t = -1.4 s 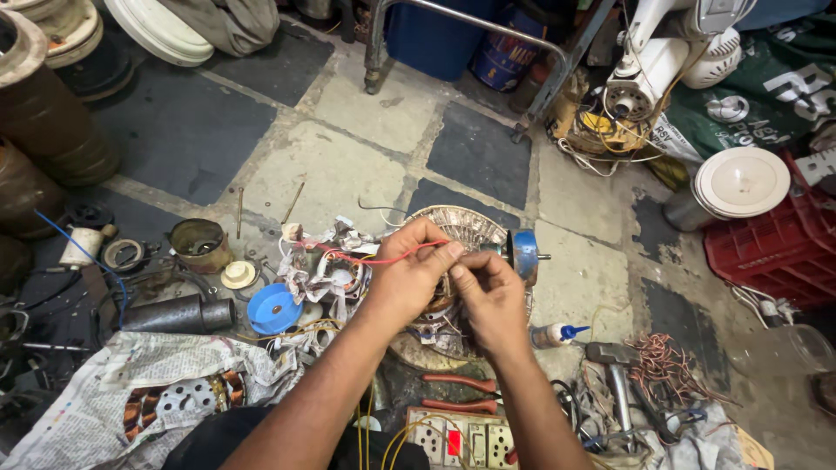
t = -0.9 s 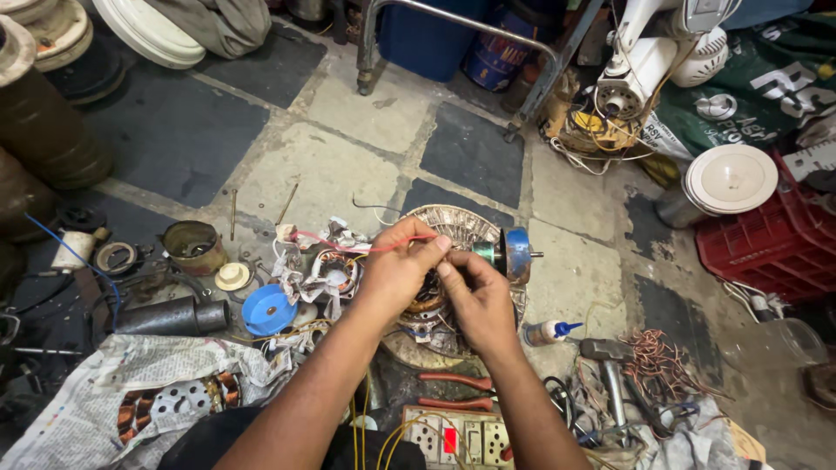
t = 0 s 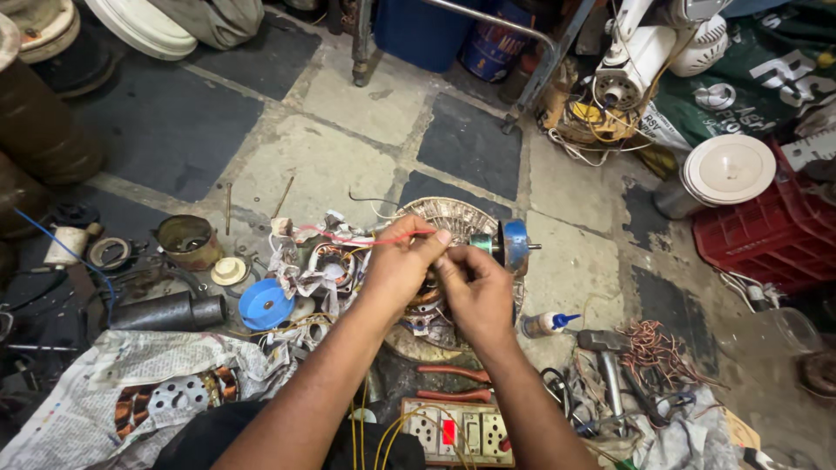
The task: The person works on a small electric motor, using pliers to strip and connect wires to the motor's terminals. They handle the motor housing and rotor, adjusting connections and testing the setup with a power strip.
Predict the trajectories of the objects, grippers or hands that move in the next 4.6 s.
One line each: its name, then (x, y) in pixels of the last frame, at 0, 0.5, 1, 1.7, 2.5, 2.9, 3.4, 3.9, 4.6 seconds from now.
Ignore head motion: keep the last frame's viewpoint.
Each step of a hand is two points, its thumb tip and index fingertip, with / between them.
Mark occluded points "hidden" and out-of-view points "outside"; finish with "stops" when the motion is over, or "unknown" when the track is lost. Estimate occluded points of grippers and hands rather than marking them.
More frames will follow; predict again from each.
white motor lead wire: (384, 211) (384, 211) (405, 195) hidden hidden (383, 218) stops
black motor lead wire: (371, 200) (371, 200) (371, 200) (371, 200) (389, 199) (419, 229) (403, 254) (468, 257) (570, 261)
left hand: (444, 232)/(440, 238) (386, 247)/(369, 243) (391, 225)/(387, 208) (439, 265)/(422, 264) (427, 267)/(435, 250) (426, 265)/(431, 259) (421, 259)/(419, 243) (394, 235)/(382, 216) (471, 286)/(465, 283)
right hand: (440, 261)/(441, 259) (483, 249)/(480, 239) (439, 240)/(438, 242) (484, 267)/(479, 257) (451, 259)/(451, 253) (448, 262)/(445, 253) (440, 262)/(444, 261) (466, 220)/(464, 228) (504, 247)/(501, 255)

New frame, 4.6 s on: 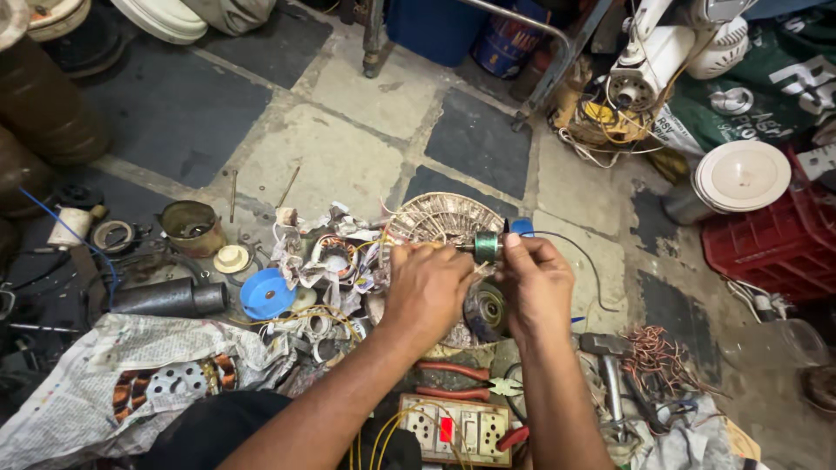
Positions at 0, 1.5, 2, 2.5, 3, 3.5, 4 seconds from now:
red motor lead wire: hidden (423, 185) (423, 220) (469, 182) (470, 169) (503, 195) hidden
white motor lead wire: (389, 211) (305, 201) (397, 220) (472, 186) (533, 181) (560, 194) (626, 184)
black motor lead wire: (579, 251) hidden hidden (487, 219) (548, 209) (571, 217) hidden
left hand: (477, 277)/(471, 274) (303, 165)/(315, 156) (371, 202)/(382, 185) (447, 258)/(443, 232) (439, 245)/(421, 213) (491, 273)/(484, 272) (402, 175)/(407, 177)
right hand: (511, 240)/(508, 247) (533, 247)/(533, 233) (465, 229)/(459, 243) (465, 233)/(462, 238) (524, 217)/(517, 223) (546, 221)/(540, 227) (620, 214)/(607, 218)

